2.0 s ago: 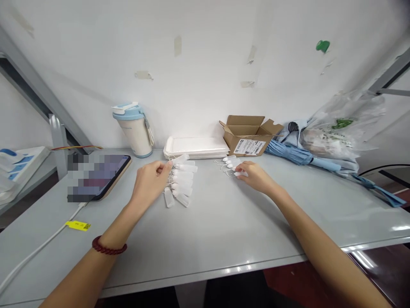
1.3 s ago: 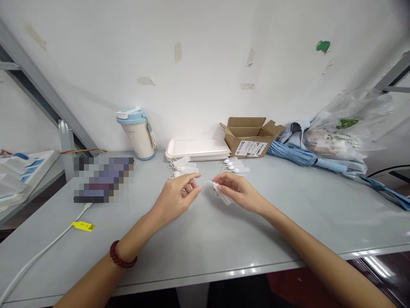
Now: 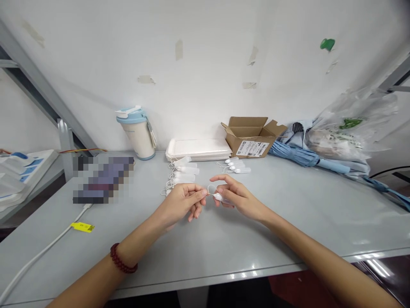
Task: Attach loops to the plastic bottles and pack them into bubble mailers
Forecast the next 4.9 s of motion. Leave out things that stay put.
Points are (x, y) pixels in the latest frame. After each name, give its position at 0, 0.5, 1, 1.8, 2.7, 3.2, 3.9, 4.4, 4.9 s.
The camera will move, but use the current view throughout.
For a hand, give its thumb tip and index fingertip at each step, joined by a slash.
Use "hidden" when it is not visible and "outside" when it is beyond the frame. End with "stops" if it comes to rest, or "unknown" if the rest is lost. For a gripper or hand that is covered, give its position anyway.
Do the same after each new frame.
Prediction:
small translucent plastic bottle: (220, 198) (220, 201) (219, 202) (219, 207) (188, 172) (187, 170) (188, 170) hidden hidden
small translucent plastic bottle: (243, 170) (243, 170) (243, 170) (243, 170) (245, 170) (245, 172) (243, 169) (220, 177) (218, 181)
left hand: (211, 191)/(205, 203) (215, 196)/(209, 205) (216, 197)/(210, 207) (214, 205)/(209, 216) (180, 169)/(177, 177) (173, 168)/(173, 174) (177, 169)/(179, 171) (197, 182)/(198, 180) (202, 183)/(199, 190)
right hand: (218, 188)/(210, 183) (219, 193)/(209, 186) (219, 195)/(209, 188) (218, 200)/(208, 196) (247, 170)/(244, 167) (245, 175)/(244, 172) (242, 171)/(239, 169) (225, 176)/(220, 180) (224, 177)/(220, 186)

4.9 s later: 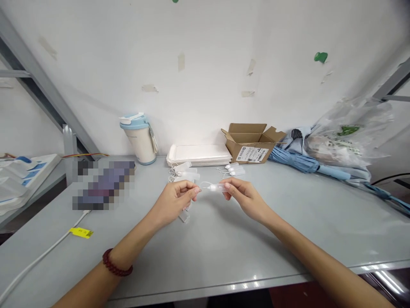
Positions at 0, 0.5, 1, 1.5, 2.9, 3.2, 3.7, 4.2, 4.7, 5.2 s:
small translucent plastic bottle: (218, 187) (220, 189) (220, 190) (220, 188) (220, 189) (219, 189) (218, 190) (217, 192) (215, 196) (216, 192)
right hand: (225, 184)/(221, 193) (225, 182)/(227, 198) (225, 181)/(226, 199) (227, 181)/(224, 196) (228, 180)/(228, 197) (225, 184)/(222, 195) (225, 184)/(224, 197) (223, 187)/(225, 200) (220, 188)/(224, 205) (222, 184)/(229, 201)

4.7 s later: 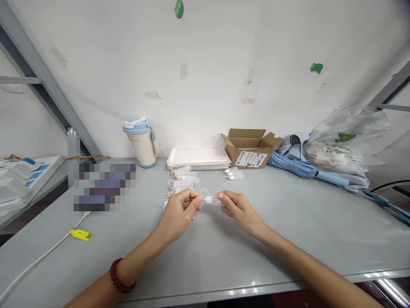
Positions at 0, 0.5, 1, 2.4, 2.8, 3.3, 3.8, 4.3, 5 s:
small translucent plastic bottle: (213, 199) (214, 195) (221, 189) (185, 182) (186, 180) hidden hidden hidden hidden
small translucent plastic bottle: (236, 177) (236, 177) (236, 177) (237, 179) (234, 175) (219, 189) (220, 190) (218, 195) (217, 196)
left hand: (204, 197)/(201, 206) (203, 193)/(199, 205) (197, 187)/(194, 197) (171, 183)/(167, 193) (169, 176)/(171, 178) (198, 199)/(199, 187) (198, 195)/(196, 201) (199, 201)/(201, 205) (198, 200)/(202, 204)
right hand: (218, 192)/(222, 208) (220, 187)/(227, 204) (227, 181)/(238, 196) (237, 183)/(233, 178) (235, 177)/(233, 173) (226, 185)/(220, 186) (228, 183)/(223, 189) (224, 188)/(220, 194) (223, 188)/(220, 195)

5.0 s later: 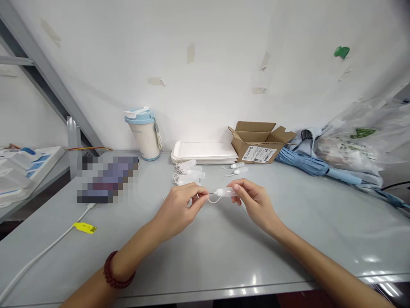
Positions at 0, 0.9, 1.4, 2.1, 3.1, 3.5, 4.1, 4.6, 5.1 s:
small translucent plastic bottle: (225, 192) (221, 201) (224, 194) (219, 207) (191, 171) (191, 175) hidden hidden hidden
small translucent plastic bottle: (241, 170) (241, 170) (241, 170) (241, 170) (239, 170) (242, 173) (223, 187) (227, 188) (225, 191)
left hand: (206, 196)/(209, 201) (206, 204)/(210, 210) (206, 195)/(208, 193) (209, 205)/(210, 214) (174, 170)/(177, 168) (178, 171)/(179, 171) (198, 186)/(201, 173) (205, 189)/(205, 196) (206, 186)/(208, 195)
right hand: (233, 185)/(228, 192) (224, 198)/(219, 201) (227, 193)/(220, 195) (216, 214)/(216, 217) (247, 177)/(239, 170) (244, 176)/(242, 172) (229, 183)/(224, 191) (233, 182)/(228, 195) (233, 184)/(225, 195)

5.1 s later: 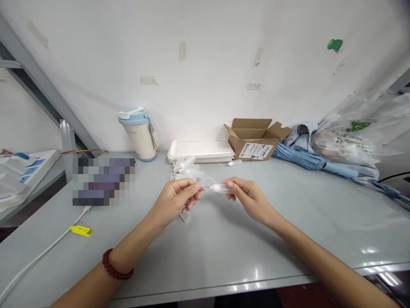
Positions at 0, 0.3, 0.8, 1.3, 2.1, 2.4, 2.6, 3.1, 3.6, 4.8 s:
small translucent plastic bottle: (221, 188) (221, 189) (219, 189) (218, 193) (218, 194) (197, 167) (185, 163) (188, 164) (188, 164) hidden
small translucent plastic bottle: (235, 163) (235, 163) (235, 163) (235, 163) (235, 163) (235, 163) (235, 163) (235, 165) (240, 170) (217, 195)
left hand: (201, 183)/(204, 193) (203, 185)/(204, 198) (203, 186)/(204, 197) (205, 195)/(202, 205) (206, 197)/(206, 206) (181, 172)/(184, 180) (173, 169)/(177, 168) (173, 173)/(174, 165) (176, 172)/(175, 164) (207, 189)/(208, 198)
right hand: (228, 181)/(222, 192) (227, 183)/(222, 194) (226, 182)/(222, 196) (225, 187)/(219, 197) (225, 193)/(217, 194) (233, 175)/(227, 179) (235, 173)/(231, 166) (235, 173)/(234, 160) (242, 172)/(235, 170) (220, 192)/(214, 185)

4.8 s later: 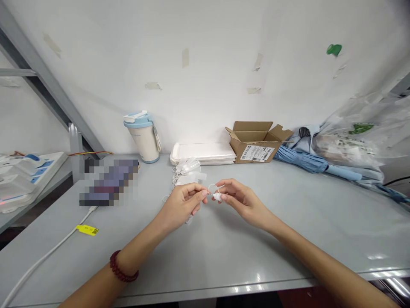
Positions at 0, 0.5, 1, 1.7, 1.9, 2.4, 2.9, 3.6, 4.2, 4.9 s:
small translucent plastic bottle: (218, 197) (218, 198) (218, 198) (217, 200) (216, 196) (189, 171) (190, 167) hidden hidden hidden
white bubble mailer: (203, 150) (203, 150) (203, 150) (203, 150) (203, 150) (203, 150) (199, 150) (196, 164) (231, 189) (247, 169)
left hand: (209, 190)/(210, 200) (210, 192)/(209, 201) (209, 192)/(210, 203) (212, 200)/(214, 207) (207, 194)/(209, 199) (178, 171)/(181, 173) (168, 165)/(175, 170) (162, 161)/(165, 165) (205, 188)/(199, 201) (175, 171)/(175, 172)
right hand: (222, 194)/(216, 187) (221, 197)/(216, 188) (222, 195)/(216, 187) (221, 197)/(218, 191) (223, 195)/(218, 188) (228, 174)/(226, 172) (218, 154)/(217, 157) (227, 169)/(220, 170) (216, 207)/(212, 170) (237, 172)/(234, 159)

